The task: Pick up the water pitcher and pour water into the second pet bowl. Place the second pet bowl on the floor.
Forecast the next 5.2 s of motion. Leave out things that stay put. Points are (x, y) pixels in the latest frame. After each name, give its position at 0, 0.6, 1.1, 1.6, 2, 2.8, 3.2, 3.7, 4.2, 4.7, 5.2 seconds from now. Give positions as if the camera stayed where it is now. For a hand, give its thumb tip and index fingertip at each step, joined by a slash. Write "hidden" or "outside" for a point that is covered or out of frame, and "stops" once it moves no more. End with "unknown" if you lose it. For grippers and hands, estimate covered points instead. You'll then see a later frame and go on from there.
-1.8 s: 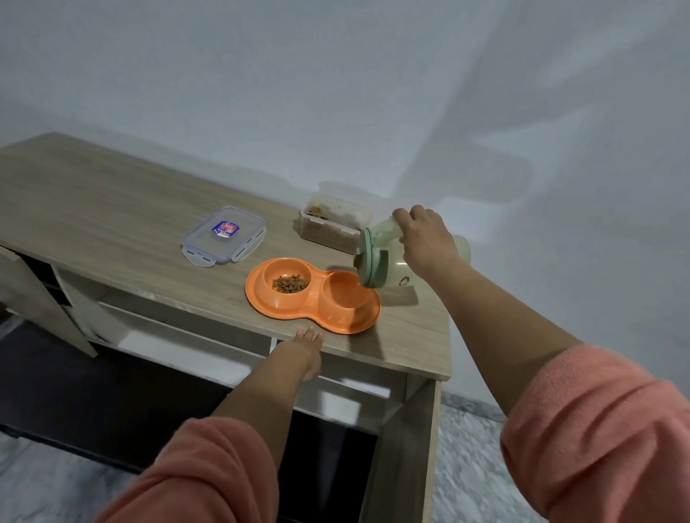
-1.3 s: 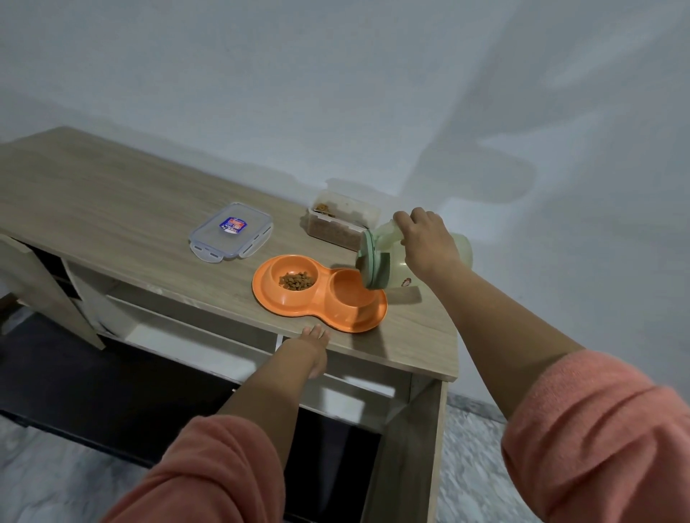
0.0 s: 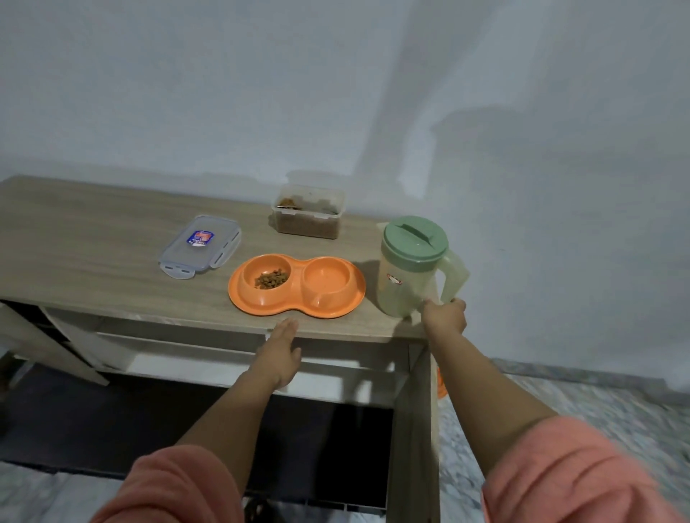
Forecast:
orange double pet bowl: (296, 286) (295, 284) (297, 286) (296, 303) (373, 397) (653, 462) outside outside (626, 326) (545, 362) (503, 388)
left hand: (296, 348)/(292, 318) (242, 299)/(227, 299) (250, 270)/(231, 280) (244, 283)/(229, 287) (307, 360)/(288, 355) (551, 382)/(504, 363) (601, 375)/(550, 362) (632, 360)/(589, 352) (583, 316)/(550, 322) (523, 358)/(500, 365) (487, 386)/(475, 393)
right hand: (427, 299)/(446, 303) (349, 290)/(364, 307) (339, 283)/(354, 303) (346, 307)/(360, 329) (456, 436)/(472, 457) outside outside outside (687, 338)/(686, 351) (582, 372)/(582, 379) (529, 394)/(531, 400)

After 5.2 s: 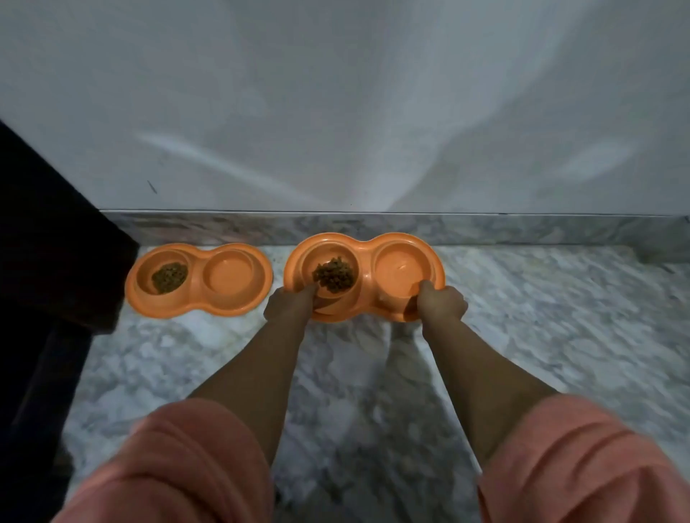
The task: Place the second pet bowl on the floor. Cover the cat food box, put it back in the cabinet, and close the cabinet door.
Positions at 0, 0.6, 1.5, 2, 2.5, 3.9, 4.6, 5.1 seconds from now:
orange double pet bowl: (364, 276) (342, 278) (338, 277) (338, 277) (340, 276) (340, 276) hidden hidden
left hand: (320, 276)/(303, 296) (303, 279)/(280, 296) (298, 274)/(274, 289) (293, 271)/(277, 294) (262, 244)/(247, 257) unknown
right hand: (424, 280)/(430, 292) (392, 278)/(401, 291) (385, 273)/(393, 294) (390, 274)/(400, 287) (411, 236)/(429, 247) unknown

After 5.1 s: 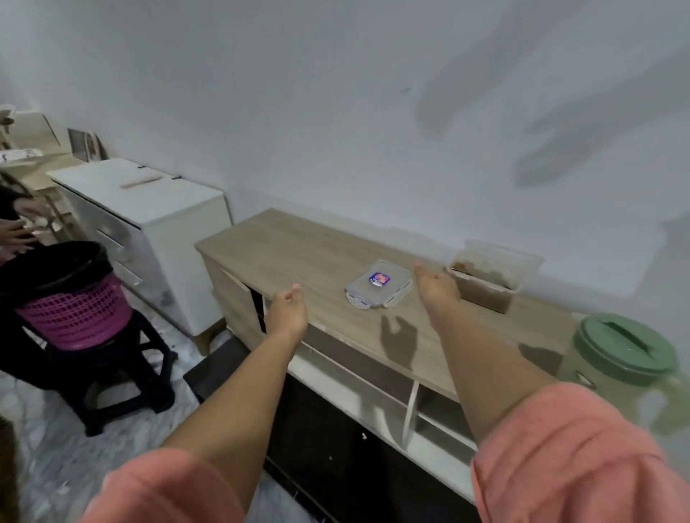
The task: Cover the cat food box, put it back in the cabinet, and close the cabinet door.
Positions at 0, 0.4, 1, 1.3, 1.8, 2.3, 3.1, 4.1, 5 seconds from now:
clear lid with blue label: (379, 284) (379, 284) (377, 284) (374, 284) (430, 250) (483, 261) (483, 271) (485, 274) (483, 263)
clear plastic cat food box: (488, 279) (488, 279) (488, 279) (488, 279) (488, 279) (488, 279) (476, 285) (477, 288) (473, 282)
left hand: (294, 283)/(294, 296) (317, 286)/(314, 301) (345, 282)/(338, 298) (346, 285)/(343, 294) (400, 241)/(399, 229) (450, 249)/(444, 249) (453, 255)/(452, 261) (489, 257)/(484, 256) (462, 248)/(453, 260)
right hand: (418, 262)/(420, 280) (392, 259)/(391, 278) (395, 269)/(415, 274) (395, 268)/(416, 275) (457, 247)/(459, 257) (515, 263)/(522, 287) (512, 277)/(533, 282) (473, 285)/(518, 270) (480, 284)/(512, 280)

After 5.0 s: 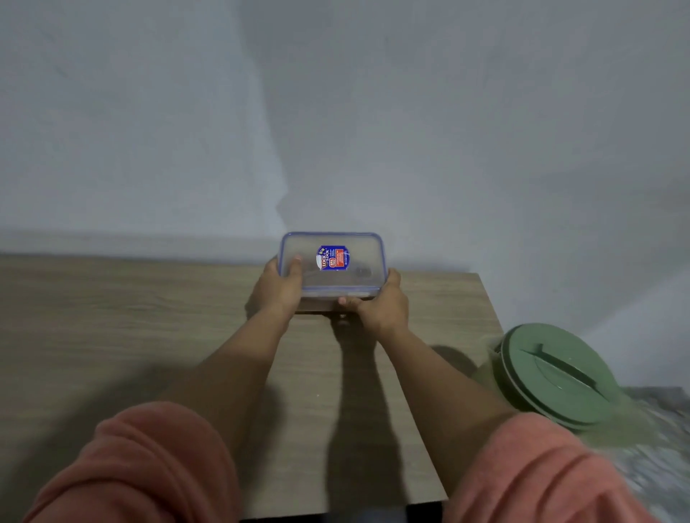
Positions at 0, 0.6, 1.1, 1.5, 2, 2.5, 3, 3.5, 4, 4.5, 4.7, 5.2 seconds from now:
clear lid with blue label: (333, 262) (340, 265) (331, 485) outside outside outside (404, 513) (389, 461) (387, 454) (390, 489) stops
clear plastic cat food box: (330, 297) (333, 311) outside outside outside outside outside (382, 475) (381, 466) (384, 482) stops
left hand: (297, 250)/(290, 265) (281, 247)/(274, 248) (191, 434)/(209, 383) outside outside outside (365, 518)/(352, 464) (350, 459)/(341, 440) (353, 451)/(342, 430) (351, 501)/(331, 471) outside/(346, 507) outside/(329, 510)
right hand: (341, 300)/(376, 276) (349, 321)/(401, 289) outside/(459, 480) outside outside outside outside/(441, 511) (398, 490)/(435, 458) (400, 481)/(439, 451) (420, 521)/(472, 497) outside outside

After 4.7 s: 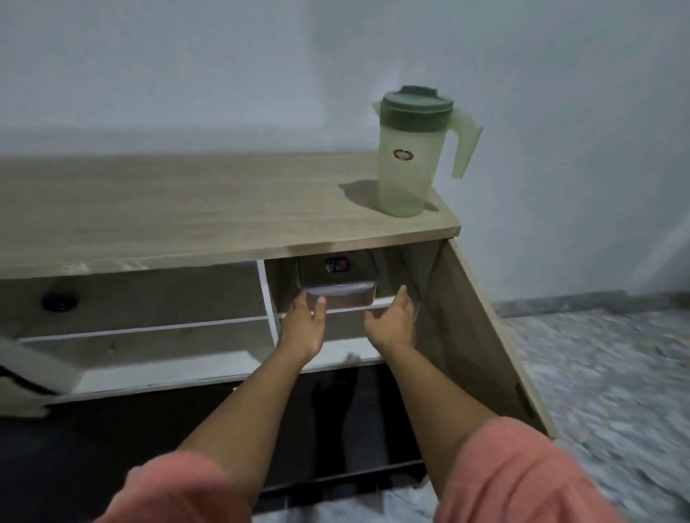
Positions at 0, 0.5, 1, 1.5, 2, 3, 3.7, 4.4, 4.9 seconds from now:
wooden cabinet door: (478, 340) (478, 340) (454, 356) (383, 343) (360, 313) (363, 291) (364, 293) (355, 294) (355, 294)
left hand: (321, 297)/(302, 290) (283, 254)/(273, 229) (247, 270)/(245, 241) (224, 273)/(231, 239) (215, 275)/(231, 238) (203, 280)/(231, 239) (206, 279)/(229, 238) (374, 189)/(348, 160) (387, 194)/(354, 156)
right hand: (368, 311)/(408, 284) (444, 289)/(478, 262) (449, 332)/(480, 323) (363, 305)/(387, 315) (328, 279)/(332, 294) (336, 247)/(316, 269) (349, 245)/(338, 270) (453, 161)/(478, 166) (444, 159)/(488, 143)

